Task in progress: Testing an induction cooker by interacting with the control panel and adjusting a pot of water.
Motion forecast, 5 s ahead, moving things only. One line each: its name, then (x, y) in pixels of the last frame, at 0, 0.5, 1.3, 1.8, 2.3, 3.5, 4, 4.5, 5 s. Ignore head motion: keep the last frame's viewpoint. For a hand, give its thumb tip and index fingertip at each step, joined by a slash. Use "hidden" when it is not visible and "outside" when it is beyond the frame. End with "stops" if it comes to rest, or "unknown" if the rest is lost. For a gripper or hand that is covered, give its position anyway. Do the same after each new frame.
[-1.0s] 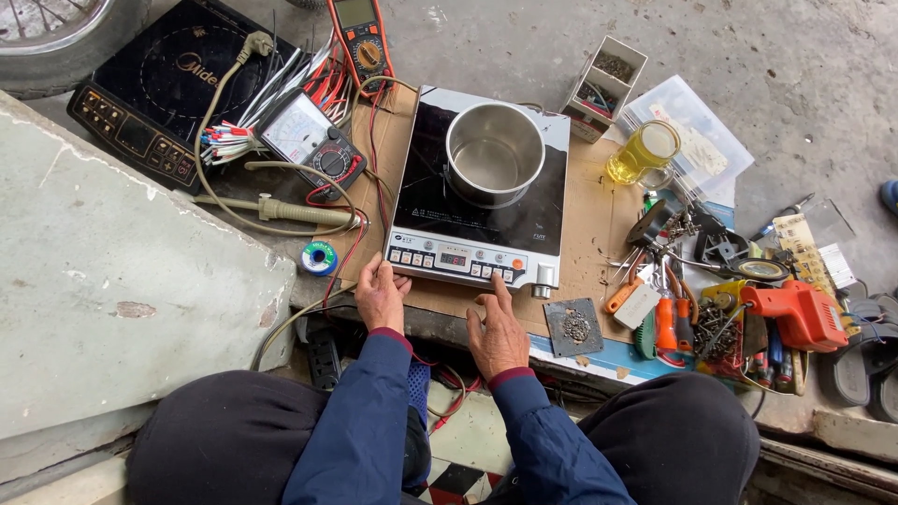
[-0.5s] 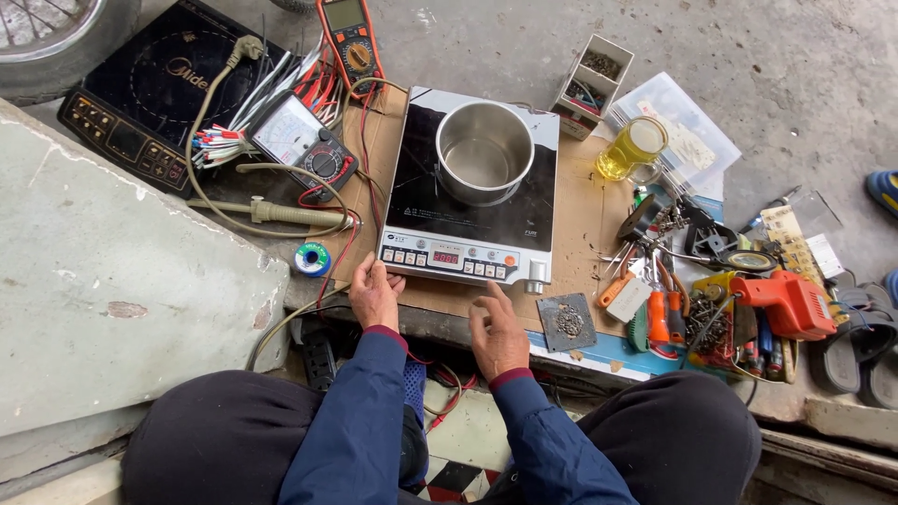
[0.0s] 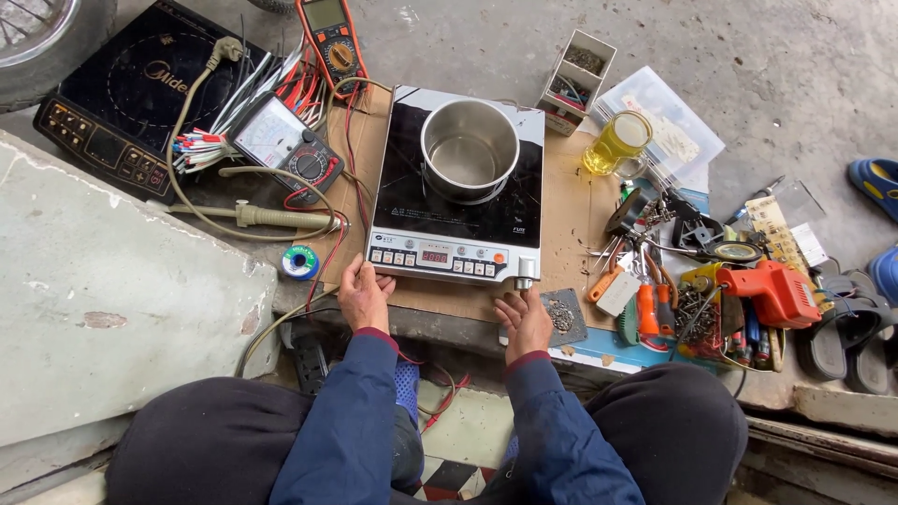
left hand: (366, 264)/(356, 255) (366, 263)/(356, 255) (366, 265)/(357, 256) (372, 272)/(357, 263) (430, 320)/(426, 312) (433, 319)/(446, 316) (427, 318)/(430, 308) (429, 318)/(433, 309) (433, 319)/(437, 310)
right hand: (534, 285)/(523, 290) (528, 284)/(523, 286) (524, 282)/(527, 289) (486, 301)/(471, 305) (460, 315)/(460, 318) (466, 307)/(457, 319) (464, 312)/(465, 305) (464, 308)/(469, 310) (464, 318)/(468, 314)

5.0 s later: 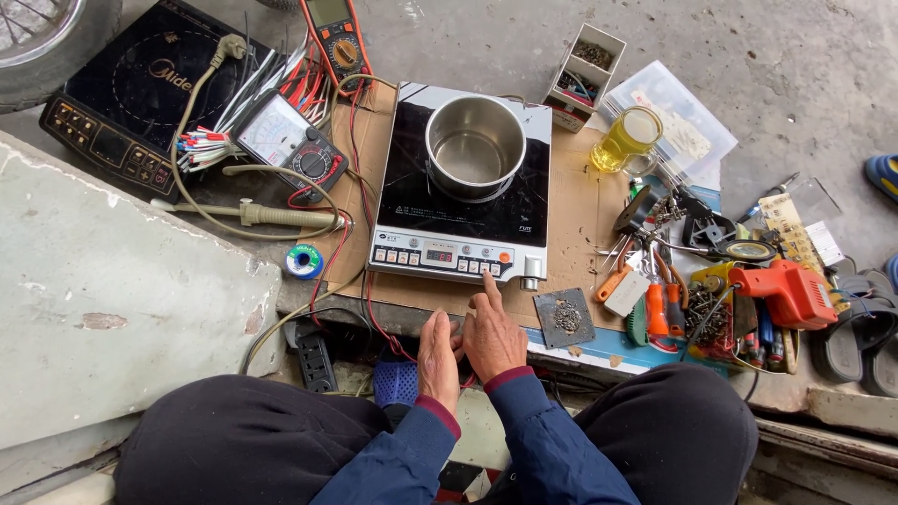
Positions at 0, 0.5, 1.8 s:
right hand: (469, 316)/(473, 313) (545, 288)/(531, 295) (468, 313)/(460, 318)

